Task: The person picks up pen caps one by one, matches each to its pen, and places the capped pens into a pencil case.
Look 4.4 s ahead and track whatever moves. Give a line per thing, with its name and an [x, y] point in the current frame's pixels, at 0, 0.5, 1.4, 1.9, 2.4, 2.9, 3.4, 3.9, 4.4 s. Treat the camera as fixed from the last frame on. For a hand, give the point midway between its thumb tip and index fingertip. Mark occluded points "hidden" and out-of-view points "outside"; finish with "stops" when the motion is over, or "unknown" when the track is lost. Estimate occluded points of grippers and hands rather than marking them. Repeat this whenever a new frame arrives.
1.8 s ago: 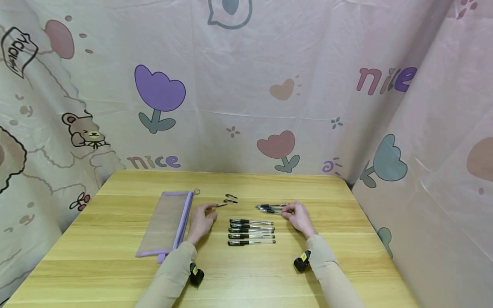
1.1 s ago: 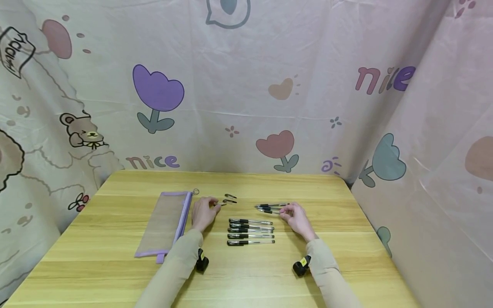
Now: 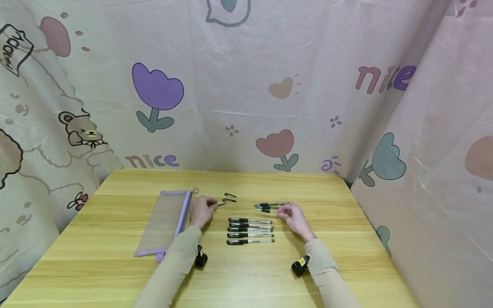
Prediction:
clear pen cap with black clip: [220, 204] [220, 205] [234, 210] [235, 210] stops
clear pen with black grip: [273, 212] [272, 212] [265, 211] [263, 211] [261, 211] [258, 211] stops
left hand: [212, 205] [212, 206] [230, 213] [231, 212] stops
right hand: [274, 216] [273, 216] [265, 214] [264, 214] [262, 214] [258, 215] stops

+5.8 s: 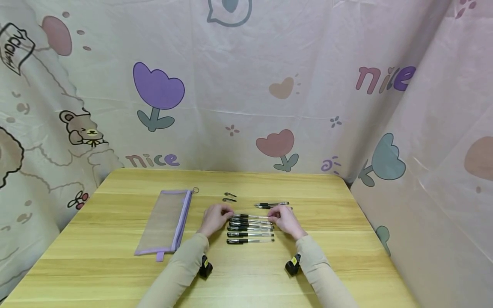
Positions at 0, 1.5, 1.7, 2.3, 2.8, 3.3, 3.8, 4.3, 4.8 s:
left hand: [228, 216] [222, 211] [222, 211] [221, 212] [219, 209] [218, 205] [223, 202] stops
right hand: [264, 221] [275, 210] stops

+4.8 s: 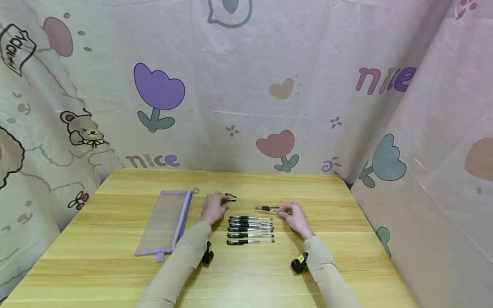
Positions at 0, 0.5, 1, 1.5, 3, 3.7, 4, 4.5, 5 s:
clear pen cap with black clip: [230, 200] [229, 202] [229, 204] [231, 204] [239, 208] stops
clear pen with black grip: [273, 210] [272, 210] [272, 209] [271, 208] [263, 208] [259, 208] stops
left hand: [225, 203] [222, 205] [222, 205] [223, 204] [234, 208] stops
right hand: [274, 214] [274, 214] [273, 213] [272, 212] [264, 211] [260, 211] stops

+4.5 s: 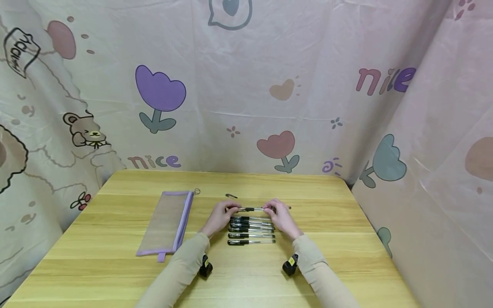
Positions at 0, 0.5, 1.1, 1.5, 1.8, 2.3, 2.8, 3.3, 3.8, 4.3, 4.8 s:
left hand: [235, 210] [234, 210] [232, 208] [230, 210] [230, 212] [230, 212] [228, 211] [226, 210] stops
right hand: [259, 211] [258, 211] [260, 211] [265, 213] [265, 216] [265, 217] [268, 210] [274, 205] [274, 208] stops

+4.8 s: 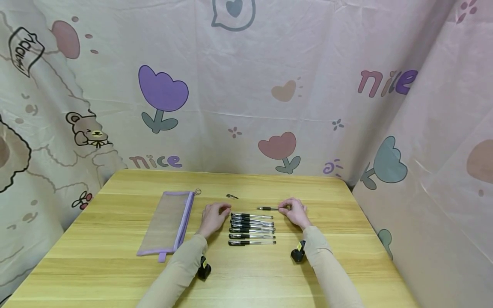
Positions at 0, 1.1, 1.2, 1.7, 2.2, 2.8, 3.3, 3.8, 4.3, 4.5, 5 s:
clear pen cap with black clip: [233, 196] [233, 196] [233, 196] [233, 196] [231, 197] [229, 198] [225, 200] [226, 202] [234, 205] [236, 207] [239, 210]
clear pen with black grip: [274, 209] [273, 210] [273, 210] [273, 210] [273, 210] [273, 211] [271, 211] [270, 210] [266, 209] stops
left hand: [224, 210] [226, 197] [226, 197] [228, 197] [228, 198] [225, 200] [221, 200] [222, 202] [230, 207] [232, 209] [233, 212]
right hand: [275, 210] [274, 213] [274, 213] [274, 214] [274, 214] [274, 214] [272, 214] [271, 212] [267, 211] [266, 211] [263, 212]

